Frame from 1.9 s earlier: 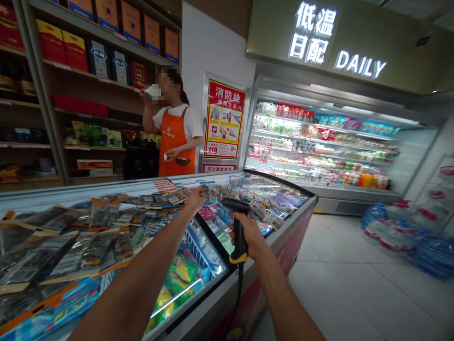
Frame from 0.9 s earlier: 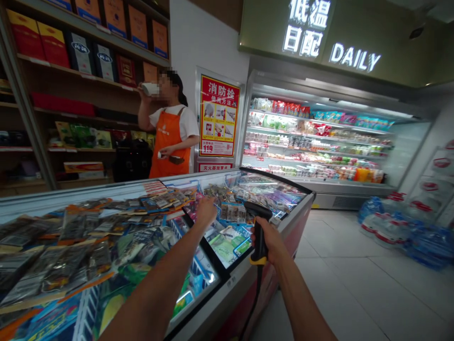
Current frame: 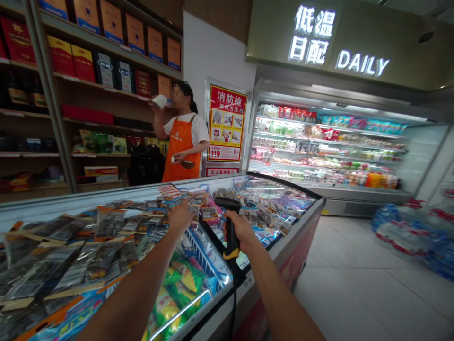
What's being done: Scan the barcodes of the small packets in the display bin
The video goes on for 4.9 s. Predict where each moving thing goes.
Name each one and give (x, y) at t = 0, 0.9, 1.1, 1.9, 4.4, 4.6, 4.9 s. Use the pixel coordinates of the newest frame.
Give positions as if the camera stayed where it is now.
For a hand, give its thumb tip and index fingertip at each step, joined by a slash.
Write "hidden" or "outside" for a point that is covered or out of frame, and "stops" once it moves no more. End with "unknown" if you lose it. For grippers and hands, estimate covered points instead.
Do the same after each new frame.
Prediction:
black and yellow barcode scanner: (230, 221) (234, 218) (241, 215) (286, 218) (264, 214) (263, 213) (255, 213)
small clear snack packet: (194, 206) hidden hidden (254, 202) hidden hidden hidden
right hand: (227, 211)/(225, 219) (231, 205)/(228, 214) (239, 204)/(237, 212) (283, 209)/(280, 214) (262, 203)/(259, 210) (260, 202)/(258, 208) (253, 203)/(252, 210)

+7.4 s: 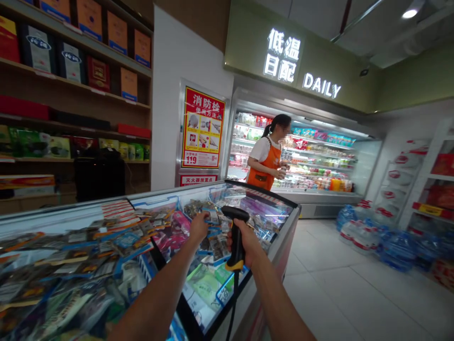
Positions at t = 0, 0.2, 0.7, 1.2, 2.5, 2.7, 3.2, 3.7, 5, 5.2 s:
black and yellow barcode scanner: (236, 231) (229, 233) (207, 246) (206, 248) (214, 245) (212, 246) (206, 251) (244, 230) (212, 242) (211, 243)
small clear snack packet: hidden hidden (138, 240) (154, 239) hidden hidden hidden hidden hidden hidden
small clear snack packet: hidden hidden hidden hidden (162, 233) (171, 231) (166, 212) (203, 211) hidden hidden
left hand: (205, 223)/(211, 217) (191, 225)/(198, 217) (149, 249)/(132, 233) (150, 242)/(150, 225) (173, 249)/(174, 236) (169, 241)/(173, 234) (168, 220)/(168, 212) (204, 217)/(200, 205) unknown
right hand: (234, 218)/(231, 227) (227, 222)/(224, 230) (204, 233)/(201, 243) (205, 235)/(201, 244) (212, 232)/(209, 242) (210, 232)/(206, 243) (202, 235)/(201, 247) (240, 219)/(239, 226) (207, 228)/(206, 238) (206, 229)/(204, 241)

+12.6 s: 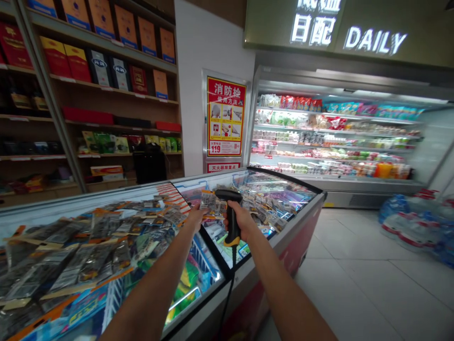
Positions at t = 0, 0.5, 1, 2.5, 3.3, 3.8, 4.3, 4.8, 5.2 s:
black and yellow barcode scanner: (231, 211) (242, 212) (247, 208) (231, 219) (233, 220) (246, 212) (239, 213) (232, 219) (232, 219)
small clear snack packet: hidden hidden hidden (198, 213) (201, 201) (203, 194) hidden hidden hidden
right hand: (229, 201)/(227, 209) (240, 201)/(238, 208) (245, 199)/(242, 205) (228, 209)/(227, 216) (230, 209)/(229, 217) (244, 203)/(242, 210) (237, 204)/(235, 210) (228, 208)/(228, 215) (230, 209)/(229, 216)

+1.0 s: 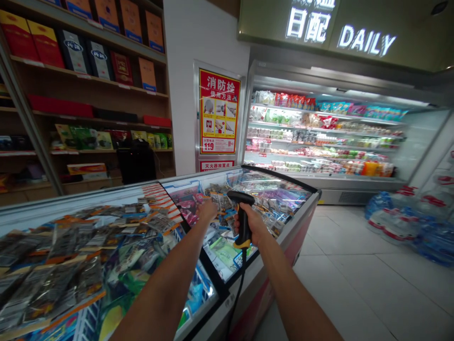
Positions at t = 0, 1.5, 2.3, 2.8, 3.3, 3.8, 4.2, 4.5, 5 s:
black and yellow barcode scanner: (243, 213) (225, 227) (227, 228) (242, 218) (234, 219) (226, 227) (226, 226) (223, 224) (237, 218)
small clear snack packet: hidden (187, 217) (192, 204) (194, 196) hidden hidden hidden hidden hidden
small orange-edged snack packet: hidden hidden hidden hidden hidden hidden hidden (182, 203) (204, 205)
left hand: (217, 206)/(215, 204) (187, 231)/(187, 215) unknown
right hand: (240, 203)/(237, 210) (222, 216)/(220, 223) (224, 215)/(222, 225) (240, 207)/(237, 215) (231, 209)/(229, 216) (222, 214)/(221, 223) (223, 215)/(222, 223) (220, 212)/(218, 221) (235, 206)/(231, 214)

